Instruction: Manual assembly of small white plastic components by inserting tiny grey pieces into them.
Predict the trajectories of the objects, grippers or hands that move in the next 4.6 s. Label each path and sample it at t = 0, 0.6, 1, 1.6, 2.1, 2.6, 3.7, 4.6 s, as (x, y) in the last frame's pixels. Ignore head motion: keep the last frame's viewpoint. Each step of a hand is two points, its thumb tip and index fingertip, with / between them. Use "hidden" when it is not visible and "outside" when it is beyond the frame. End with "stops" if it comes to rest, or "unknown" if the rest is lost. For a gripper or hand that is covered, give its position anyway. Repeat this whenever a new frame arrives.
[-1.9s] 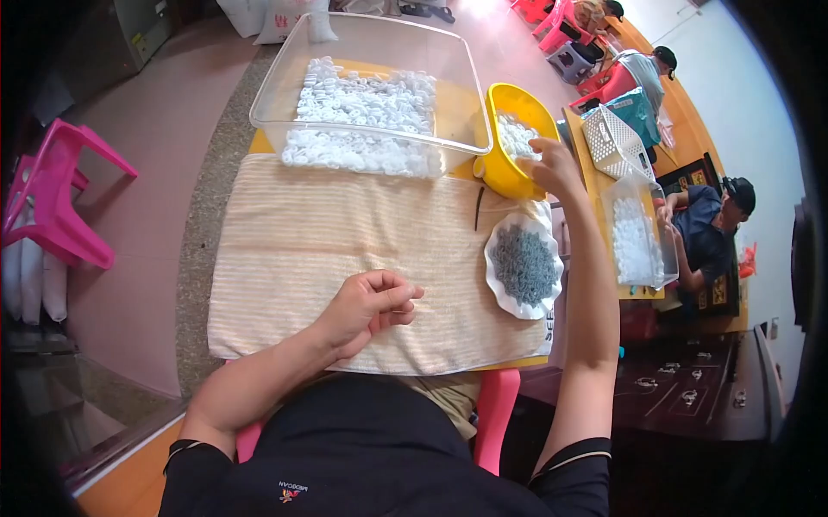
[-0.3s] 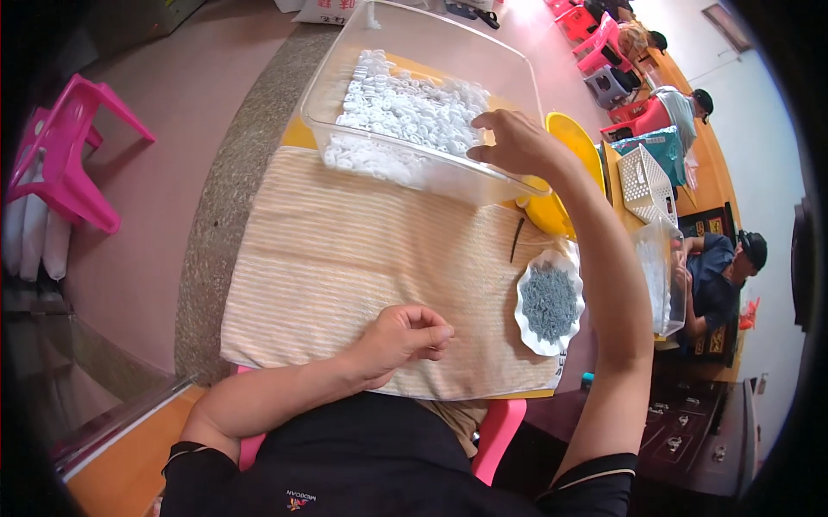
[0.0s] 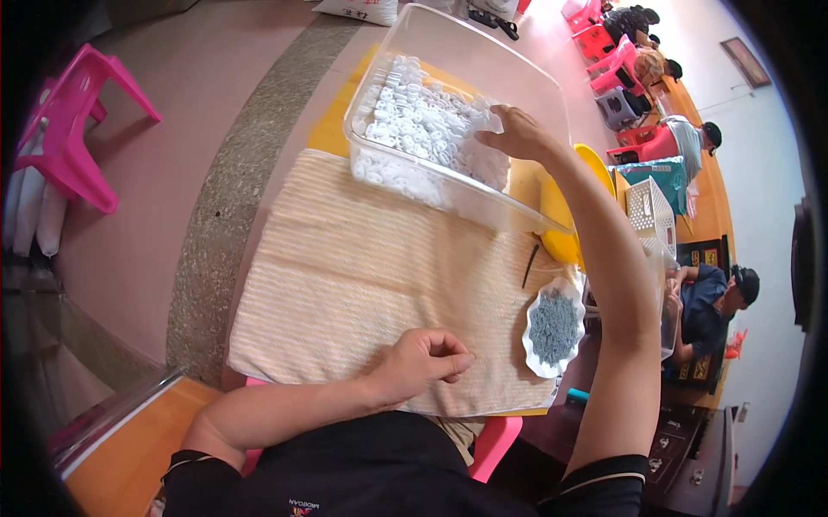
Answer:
clear plastic bin: (453, 119) (453, 119) (453, 119) (453, 119) (454, 119) (458, 124) (485, 140) (472, 114)
left hand: (468, 359)/(467, 358) (469, 351)/(470, 352) (466, 347)/(466, 350) (452, 318)/(450, 313) (374, 129)/(349, 112) (345, 199)/(340, 154) (337, 232)/(349, 166) (339, 198)/(329, 162)
right hand: (475, 135)/(489, 108) (425, 168)/(425, 135) (440, 173)/(433, 166) (471, 152)/(473, 136) (545, 184)/(552, 187) (546, 221)/(553, 216) (551, 248)/(553, 278) (549, 224)/(572, 213)

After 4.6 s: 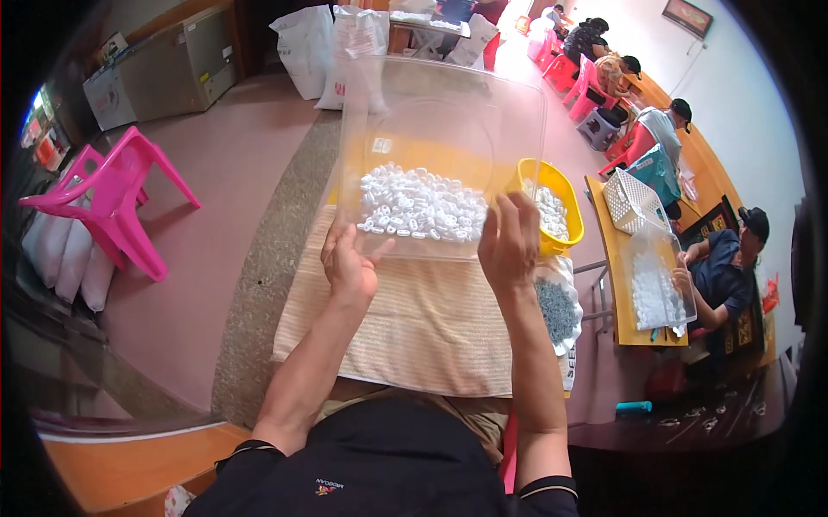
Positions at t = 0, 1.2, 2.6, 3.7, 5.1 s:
left hand: (351, 228)/(344, 208) (354, 228)/(355, 213) (353, 201)/(351, 177) (352, 214)/(345, 194) (401, 252)/(395, 228)
right hand: (494, 211)/(506, 197) (383, 219)/(384, 209) (493, 200)/(496, 194) (487, 224)/(485, 237) (458, 263)/(461, 254)

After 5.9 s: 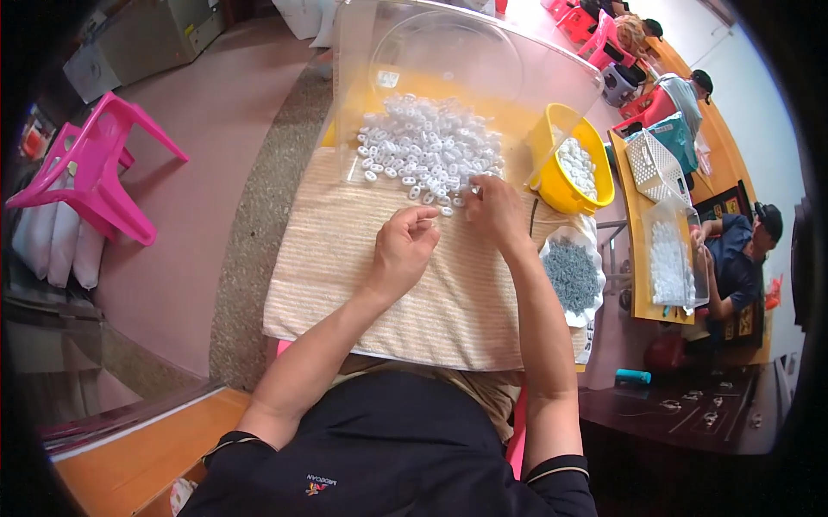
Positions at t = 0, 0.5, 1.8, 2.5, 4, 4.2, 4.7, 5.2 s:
small white oval plastic shell: hidden (451, 168) (453, 234) (452, 243) (459, 260) (460, 259) (461, 261) (469, 268)
tiny grey insert: hidden hidden hidden hidden hidden hidden (562, 277) (523, 270)
left hand: (436, 229)/(433, 212) (442, 236)/(442, 223) (451, 233)/(457, 237) (446, 241)/(449, 245) (453, 254)/(454, 255) (455, 254)/(454, 255) (455, 257)/(458, 250) (463, 267)/(468, 259)
right hand: (468, 193)/(473, 181) (450, 173)/(455, 159) (460, 230)/(453, 233) (457, 248)/(453, 239) (552, 278)/(553, 275) (553, 278)/(552, 275) (562, 278)/(562, 278) (526, 274)/(522, 274)

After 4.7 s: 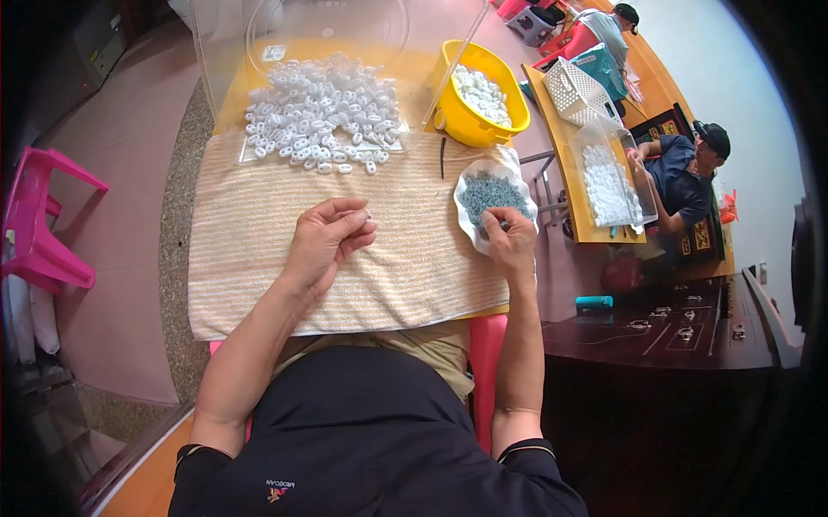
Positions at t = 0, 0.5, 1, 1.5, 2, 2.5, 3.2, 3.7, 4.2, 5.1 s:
small white oval plastic shell: (369, 216) (378, 222) (381, 225) (381, 230) (382, 232) (383, 230) (383, 231) (384, 231) (378, 221) (372, 216)
small white oval plastic cover with holes: (371, 167) (371, 167) (371, 167) (371, 167) (371, 167) (371, 167) (371, 167) (371, 167) (371, 167) (388, 182)
tiny grey insert: (488, 213) (440, 213) (387, 224) (387, 227) (386, 228) (385, 226) (386, 227) (387, 227) (379, 220) (374, 216)
left hand: (361, 214)/(364, 205) (371, 221)/(375, 213) (373, 227)/(377, 218) (377, 230)/(382, 224) (380, 231)/(384, 226) (381, 232)/(385, 225) (381, 233)/(385, 227) (383, 233)/(388, 226) (373, 222)/(376, 214) (367, 216)/(369, 209)
right hand: (488, 214)/(488, 214) (444, 215)/(440, 217) (392, 223)/(387, 225) (393, 227)/(387, 228) (393, 228)/(388, 233) (391, 227)/(382, 228) (393, 226)/(383, 229) (391, 226)/(384, 234) (396, 196)/(394, 203) (378, 182)/(381, 173)

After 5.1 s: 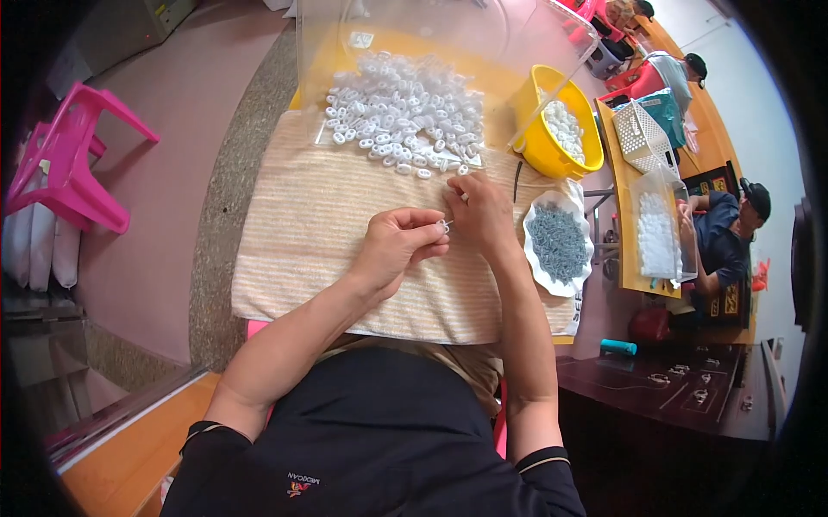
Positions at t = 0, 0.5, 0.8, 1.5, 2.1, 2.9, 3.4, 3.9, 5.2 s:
small white oval plastic cover with holes: (463, 195) (468, 198) (462, 202) (464, 213) (459, 202) (450, 208) (462, 201) hidden (445, 226)
right hand: (451, 192)/(455, 184) (463, 202)/(462, 188) (463, 210)/(463, 195) (467, 224)/(469, 216) (466, 221)/(468, 213) (459, 227)/(461, 215) (476, 230)/(470, 215) (476, 239)/(466, 221) (445, 244)/(439, 227)

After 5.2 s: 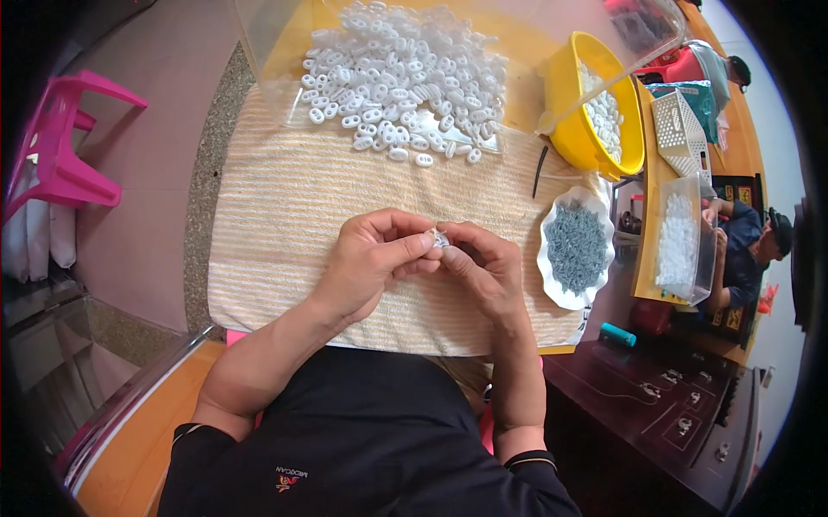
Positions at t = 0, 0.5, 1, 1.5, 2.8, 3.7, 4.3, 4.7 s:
small white oval plastic shell: (435, 238) (435, 238) (435, 240) (437, 241) (437, 243) (440, 244) (444, 255) (445, 255)
left hand: (422, 238)/(429, 227) (423, 238)/(428, 228) (425, 239)/(429, 230) (426, 241)/(431, 231) (430, 243)/(435, 235) (434, 245)/(438, 234) (440, 255)/(436, 252) (440, 255)/(436, 256)
right hand: (443, 252)/(438, 228) (446, 254)/(441, 226) (456, 247)/(452, 219) (457, 248)/(451, 219) (449, 254)/(444, 224) (449, 254)/(444, 228) (447, 269)/(442, 237) (443, 267)/(440, 239)

